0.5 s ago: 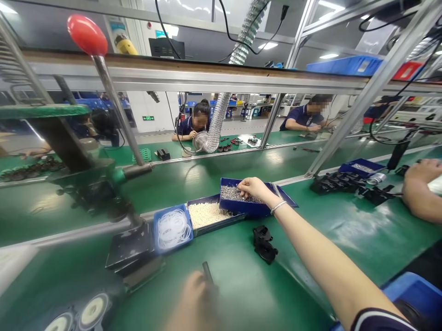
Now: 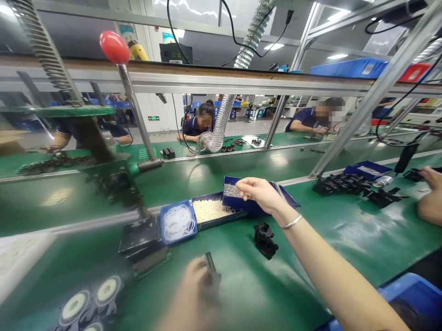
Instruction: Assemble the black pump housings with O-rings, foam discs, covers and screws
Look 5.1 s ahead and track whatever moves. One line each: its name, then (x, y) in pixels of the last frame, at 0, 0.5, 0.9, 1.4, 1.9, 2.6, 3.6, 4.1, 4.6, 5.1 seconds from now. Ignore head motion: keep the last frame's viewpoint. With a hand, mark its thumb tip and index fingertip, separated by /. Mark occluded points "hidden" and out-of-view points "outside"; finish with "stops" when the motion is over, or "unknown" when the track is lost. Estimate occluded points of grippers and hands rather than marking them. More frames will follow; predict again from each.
left hand: (209, 294)/(209, 269) (202, 257)/(199, 263) (188, 255)/(188, 255) (189, 288)/(192, 290) (192, 289)/(197, 290) (194, 283)/(195, 288) (196, 282)/(197, 290) (189, 275)/(189, 276) (202, 263)/(208, 264) (193, 291)/(198, 284)
right hand: (236, 186)/(237, 189) (203, 256)/(203, 258) (214, 249)/(215, 255) (224, 267)/(220, 274) (222, 275)/(218, 278) (224, 277)/(219, 278) (234, 262)/(231, 264) (248, 196)/(251, 197) (249, 186)/(250, 188) (228, 251)/(224, 253)

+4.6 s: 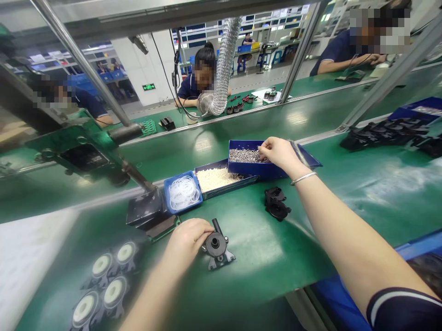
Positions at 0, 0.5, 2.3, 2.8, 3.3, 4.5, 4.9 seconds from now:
assembled black pump housing: (216, 246) (216, 246) (353, 176) (350, 142) (341, 143) stops
left hand: (208, 230)/(214, 231) (200, 253)/(205, 248) unknown
right hand: (260, 149)/(260, 151) (232, 221)/(228, 222) (353, 185)/(353, 171) (346, 144)/(351, 130) (282, 158)/(285, 157) unknown

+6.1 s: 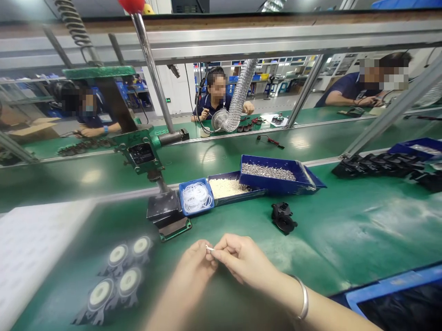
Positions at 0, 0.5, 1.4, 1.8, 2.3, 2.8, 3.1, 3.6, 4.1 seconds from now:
black pump cover with spout: (282, 213) (282, 213) (235, 256) (209, 253) (208, 252) (209, 249) (215, 258) (230, 243) (215, 239)
black pump body with white disc: (129, 282) (129, 282) (129, 282) (129, 282) (129, 282) (129, 282) (129, 282) (132, 280) (186, 270)
thin white shaft pin: (210, 248) (223, 259) (251, 258) (232, 243) (218, 252) (216, 249) (213, 278) (213, 261) (194, 257)
left hand: (207, 243)/(208, 250) (225, 251)/(217, 262) (249, 266)/(248, 235) (228, 256)/(215, 234) (223, 256)/(209, 234) (218, 256)/(216, 233) (212, 269)/(211, 238) (133, 309)/(139, 264) (194, 294)/(184, 249)
right hand: (212, 251)/(216, 260) (229, 260)/(231, 266) (258, 260)/(254, 263) (238, 242)/(234, 249) (224, 256)/(224, 265) (221, 253)/(223, 263) (220, 253)/(208, 246) (220, 239)/(216, 238) (198, 236)/(202, 238)

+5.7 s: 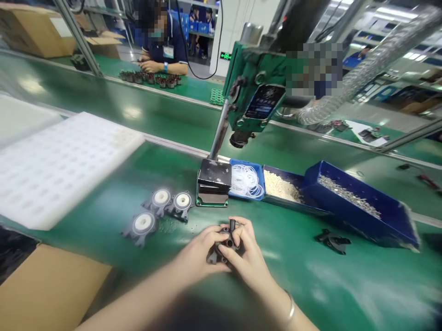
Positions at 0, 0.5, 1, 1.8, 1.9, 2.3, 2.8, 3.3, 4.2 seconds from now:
black pump cover with spout: (229, 240) (247, 250) (267, 252) (272, 254) (272, 253) (273, 252) (276, 252) (280, 253) (315, 269)
black pump body with white disc: (220, 252) (247, 261) (268, 262) (274, 264) (273, 263) (275, 263) (274, 260) (276, 261) (310, 280)
left hand: (229, 270)/(227, 237) (242, 265)/(254, 251) (266, 272)/(274, 245) (267, 263)/(281, 246) (268, 263)/(281, 247) (270, 263)/(284, 249) (275, 263)/(285, 253) (283, 269)/(290, 254) (284, 241)/(289, 244)
right hand: (221, 245)/(234, 246) (364, 189)/(364, 190) (349, 191)/(352, 196) (298, 261)/(295, 260) (296, 267)/(292, 260) (370, 214)/(366, 205) (340, 193)/(346, 196) (361, 186)/(362, 190) (329, 244)/(318, 248)

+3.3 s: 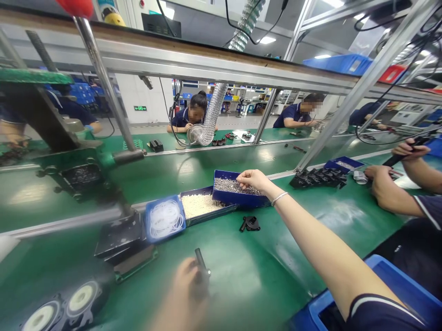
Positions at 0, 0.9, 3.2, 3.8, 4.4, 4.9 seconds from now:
black pump body with white disc: (200, 285) (197, 293) (200, 291) (200, 290) (199, 294) (197, 295)
left hand: (205, 290)/(205, 270) (172, 270)/(176, 270) (203, 305)/(198, 263) (184, 277)/(194, 261) (202, 308)/(200, 268) (198, 309)/(199, 268)
right hand: (235, 178)/(238, 180) (194, 250)/(201, 255) (238, 187)/(242, 188) (237, 185)/(240, 185) (211, 292)/(200, 297) (218, 302)/(201, 302)

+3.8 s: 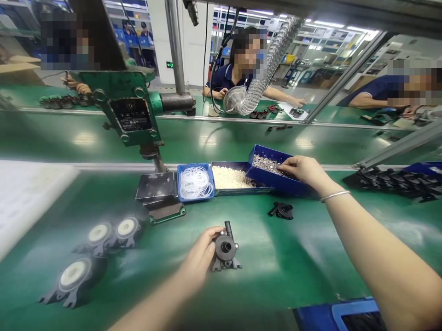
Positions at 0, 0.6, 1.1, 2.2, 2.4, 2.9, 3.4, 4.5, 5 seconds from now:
black pump cover with spout: (225, 246) (226, 248) (224, 248) (342, 234) (368, 195) hidden hidden hidden hidden
black pump body with white disc: (226, 257) (223, 259) (221, 258) (336, 240) (360, 200) hidden hidden hidden hidden
thin white shaft pin: hidden hidden hidden hidden hidden hidden hidden (303, 203) (230, 255)
left hand: (213, 241)/(222, 230) (225, 270)/(228, 238) (221, 269)/(227, 238) unknown
right hand: (279, 167)/(282, 168) (239, 263)/(228, 264) (242, 272)/(227, 267) (334, 247)/(339, 231) (358, 202)/(363, 192) (338, 174)/(337, 169) unknown

